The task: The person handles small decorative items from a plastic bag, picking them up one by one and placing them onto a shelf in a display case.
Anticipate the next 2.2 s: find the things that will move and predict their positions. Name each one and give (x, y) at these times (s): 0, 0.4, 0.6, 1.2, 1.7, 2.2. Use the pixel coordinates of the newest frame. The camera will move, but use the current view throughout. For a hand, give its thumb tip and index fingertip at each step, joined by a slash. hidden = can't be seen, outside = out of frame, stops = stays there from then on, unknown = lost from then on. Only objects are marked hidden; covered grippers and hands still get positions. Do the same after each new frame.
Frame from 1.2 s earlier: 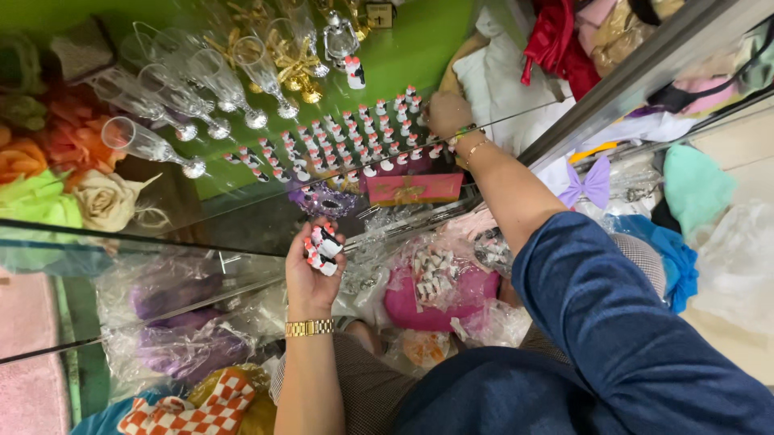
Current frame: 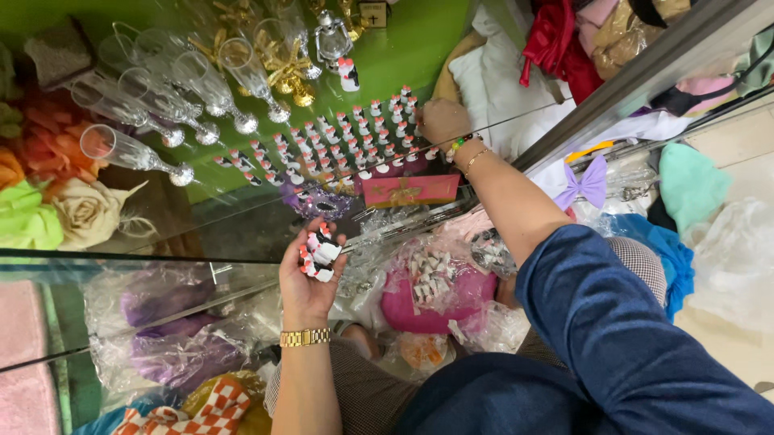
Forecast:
right hand: (420, 125)/(427, 117) (434, 140)/(428, 129) (431, 149)/(430, 142) (425, 140)/(426, 136) (367, 192)/(361, 178) (363, 219)/(360, 206)

